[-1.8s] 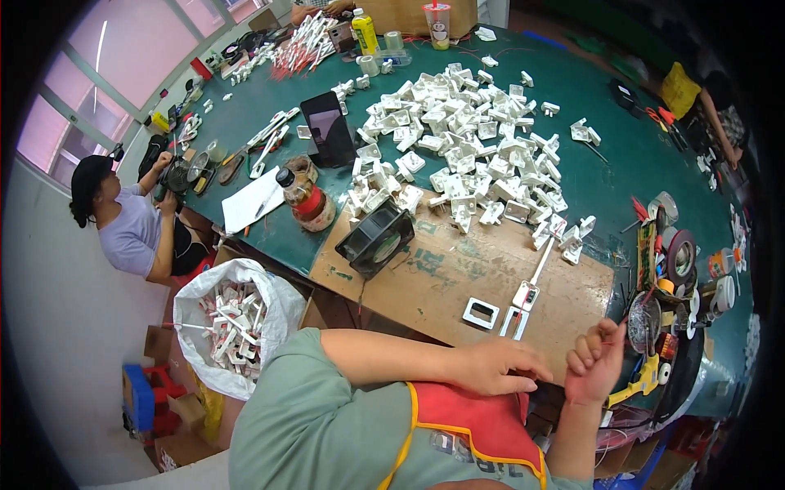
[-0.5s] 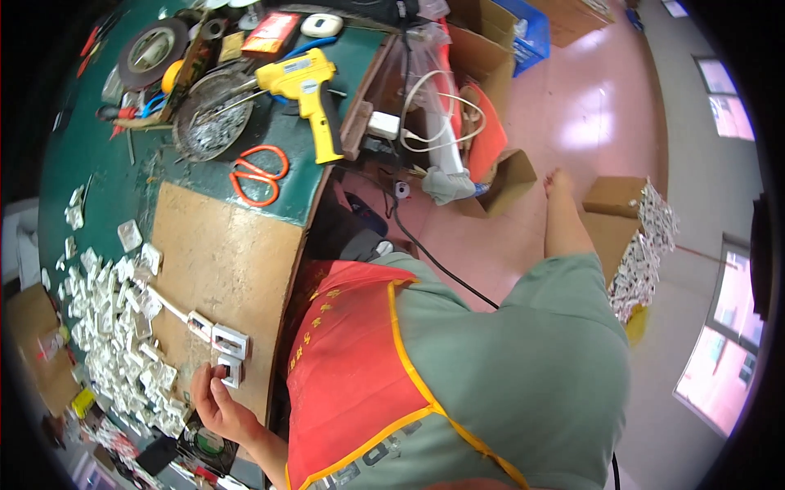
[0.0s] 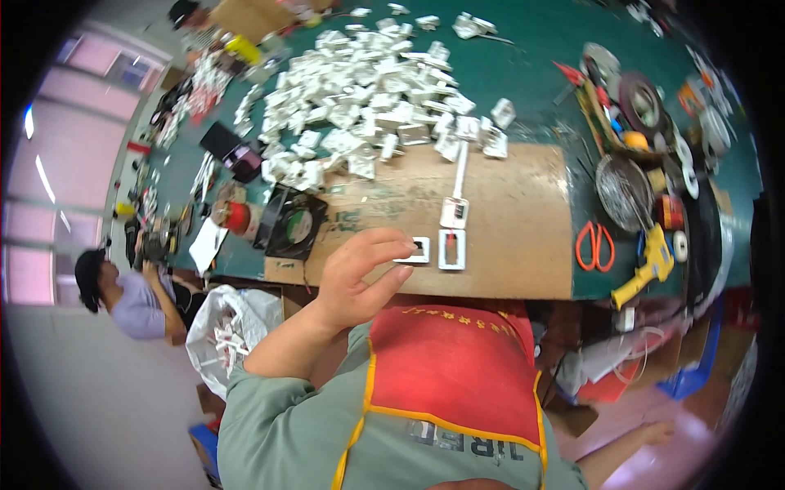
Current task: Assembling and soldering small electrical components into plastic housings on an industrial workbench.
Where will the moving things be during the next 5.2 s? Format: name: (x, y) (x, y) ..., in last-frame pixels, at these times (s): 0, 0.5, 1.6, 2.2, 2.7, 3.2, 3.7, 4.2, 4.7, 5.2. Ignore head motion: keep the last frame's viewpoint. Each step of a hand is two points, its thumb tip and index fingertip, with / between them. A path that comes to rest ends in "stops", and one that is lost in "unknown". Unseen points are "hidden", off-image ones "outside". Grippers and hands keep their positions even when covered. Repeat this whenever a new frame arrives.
black smartphone: (229, 151) (229, 151) (232, 155) (220, 173) (227, 171) stops
white switch housing with stem: hidden hidden (201, 183) (201, 183) (201, 183) (201, 183) (201, 183) (211, 181) (180, 174) (151, 177)
pile of white plastic plug housings: (362, 100) (362, 100) (362, 100) (362, 100) (327, 87) (285, 100) (305, 98) (311, 96) (339, 87) (357, 87)
left hand: (404, 269)/(409, 249) (186, 202)/(178, 191) (251, 158)/(253, 153) (230, 177)/(231, 164) (184, 204)/(186, 204) (208, 199)/(205, 200) (201, 191)/(199, 192) (213, 198)/(208, 197) (183, 182)/(181, 182) (152, 183)/(146, 175)

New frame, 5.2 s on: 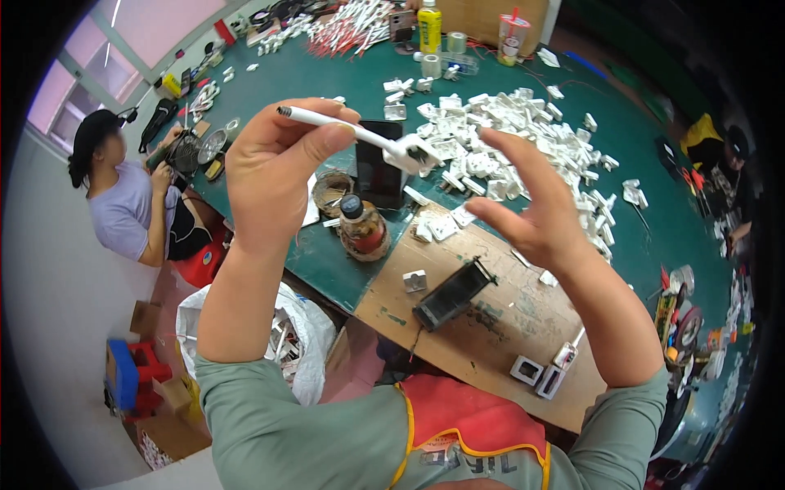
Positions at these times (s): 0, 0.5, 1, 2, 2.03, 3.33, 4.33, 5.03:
white switch housing with stem: (368, 135) (456, 205) (456, 209) (490, 303) (460, 289) (531, 333) (562, 328) (537, 336)
pair of thin red wires: hidden hidden hidden hidden hidden hidden (595, 323) (538, 286)
left hand: (342, 133)/(333, 109) (342, 120)/(394, 132) (368, 147)/(393, 142) (356, 206)/(397, 213) (358, 211)/(400, 218) (542, 317)/(542, 312) (582, 334)/(583, 322) (545, 277)/(550, 280)
right hand: (472, 206)/(485, 138) (470, 257)/(474, 225) (468, 248)/(470, 236) (499, 342)/(499, 289) (513, 350)/(515, 293) (671, 266)/(671, 267) (614, 295)/(606, 291) (552, 365)/(544, 364)

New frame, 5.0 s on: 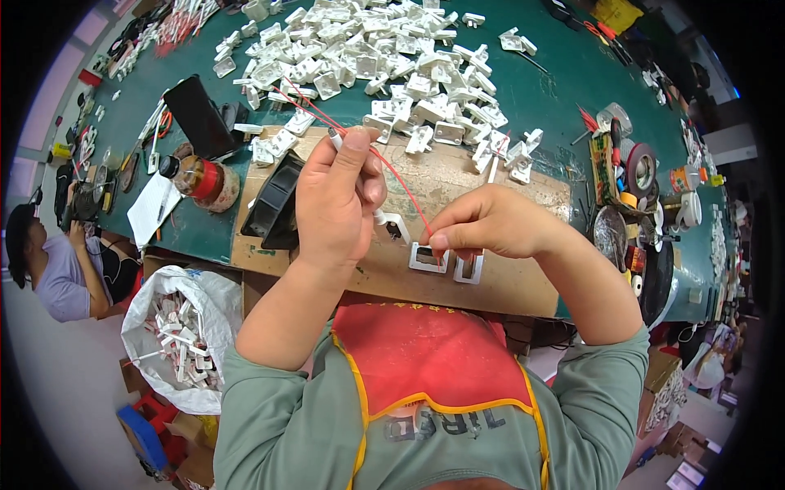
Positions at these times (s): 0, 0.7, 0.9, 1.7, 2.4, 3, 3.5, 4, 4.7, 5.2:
white switch housing with stem: (374, 206) (409, 211) (411, 213) (411, 207) (400, 243) (398, 239) (399, 237) (378, 196) (388, 177) (398, 186)
white switch housing with stem and red wires: (492, 174) (492, 174) (492, 174) (492, 174) (492, 174) (492, 174) (492, 174) (492, 174) (492, 174) (484, 207)
pair of thin red wires: (374, 152) (483, 92) (477, 101) (448, 132) (433, 127) (415, 123) (410, 125) (339, 115) (339, 101) (371, 113)
left hand: (351, 132)/(371, 136) (423, 209)/(433, 199) (425, 209)/(436, 201) (424, 197)/(438, 196) (422, 185)/(438, 192) (416, 176)/(432, 187) (417, 175)/(433, 186) (370, 139)/(378, 140) (379, 123)/(385, 123) (388, 122)/(403, 126)
right hand: (437, 240)/(432, 243) (439, 161)/(431, 164) (436, 161)/(428, 164) (429, 154)/(420, 157) (416, 159)/(413, 167) (408, 141)/(413, 153) (407, 152)/(410, 161) (412, 210)/(418, 203) (409, 222)/(418, 219) (483, 188)/(496, 199)

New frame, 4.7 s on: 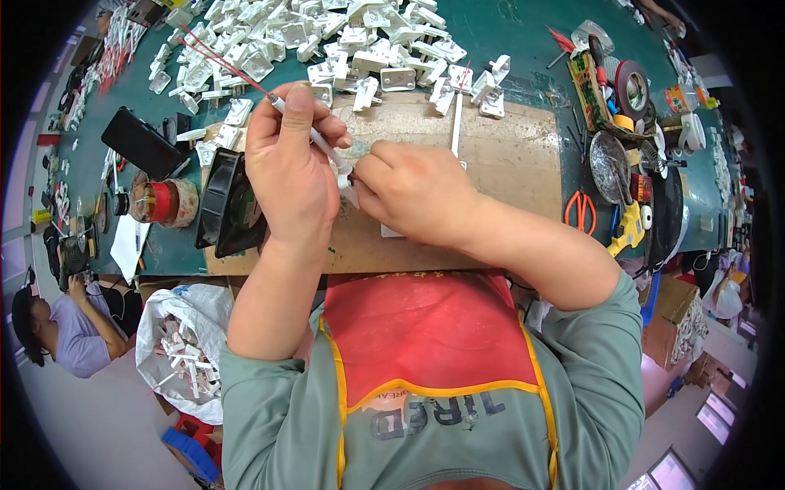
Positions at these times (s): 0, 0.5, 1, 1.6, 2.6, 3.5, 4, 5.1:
white switch housing with stem: (325, 147) (349, 151) (373, 178) (354, 186) stops
white switch housing with stem and red wires: (456, 132) (455, 153) (433, 171) (372, 187) stops
pair of thin red wires: (251, 82) (299, 82) (350, 95) (337, 112) stops
bunch of white stemmed housings with red switches: (104, 168) (104, 168) (104, 168) (104, 168) (116, 141) (129, 122) (73, 101) (444, 173)
pile of white plastic plug housings: (325, 39) (325, 39) (325, 39) (325, 39) (325, 39) (325, 39) (325, 39) (317, 15)
left hand: (291, 92)/(302, 90) (315, 86)/(337, 86) (358, 110)/(374, 110) (46, 177)/(39, 173) (106, 148)/(104, 148) (120, 145)/(119, 145) (79, 136)/(79, 134) (386, 135)/(405, 71)
right hand: (365, 190)/(376, 183) (450, 131)/(469, 141) (426, 143)/(441, 156) (413, 138)/(423, 150) (472, 123)/(476, 135) (494, 132)/(497, 145) (479, 128)/(480, 132) (436, 106)/(444, 40)

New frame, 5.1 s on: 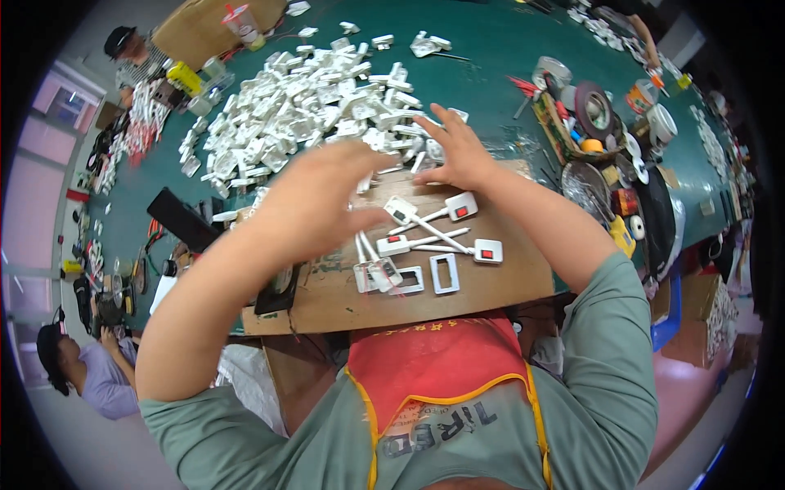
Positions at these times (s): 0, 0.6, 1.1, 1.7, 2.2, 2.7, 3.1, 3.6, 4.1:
pile of white plastic plug housings: (313, 108) (273, 123) (220, 137) (191, 151) (186, 156) (206, 131) (211, 138) (195, 158) (193, 160)
left hand: (371, 216)/(378, 164) (130, 244)/(122, 233) (152, 206)/(151, 198) (142, 222)/(138, 213) (151, 236)/(145, 226) (175, 214)/(170, 181) (187, 212)/(179, 173) (188, 210)/(177, 173) (189, 212)/(170, 184)
right hand: (421, 179)/(416, 119) (338, 143)/(323, 98) (236, 156)/(231, 115) (255, 225)/(226, 217) (246, 202)/(227, 194) (325, 56)/(332, 33) (280, 84)/(297, 63) (183, 147)/(201, 115) (268, 46)/(278, 37)

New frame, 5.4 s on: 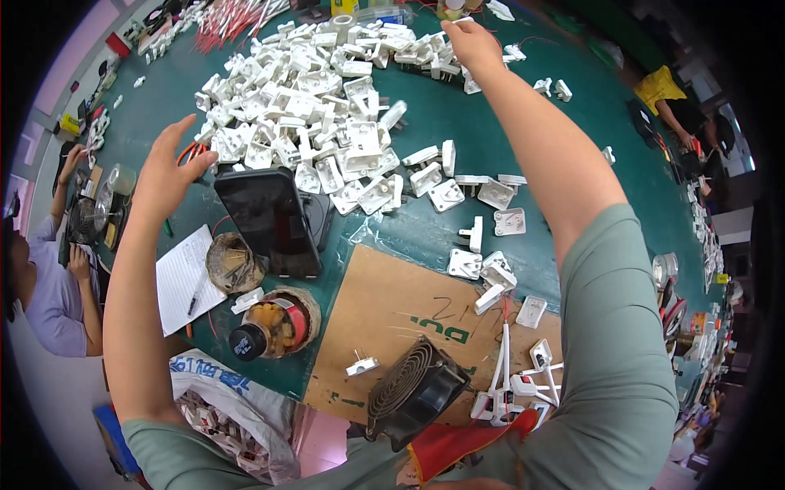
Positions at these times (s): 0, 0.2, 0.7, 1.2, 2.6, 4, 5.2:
pile of white plastic plug housings: (300, 113) (292, 115) (288, 116) (315, 99) stops
white stemmed switch with short red leads: (439, 34) (439, 34) (439, 34) (439, 34) (489, 42) (531, 201) (571, 166)
left hand: (205, 158)/(187, 119) (222, 168)/(205, 127) (224, 181)/(215, 138) (187, 96)/(178, 76) (421, 13)/(414, 7) (439, 130)/(433, 134) (508, 275)/(509, 230)
right hand: (430, 26)/(443, 28) (395, 45)/(413, 43) (301, 51)/(310, 54) (507, 138)/(506, 132) (514, 147)/(510, 137) (566, 208)/(557, 194) (535, 185)/(520, 188)

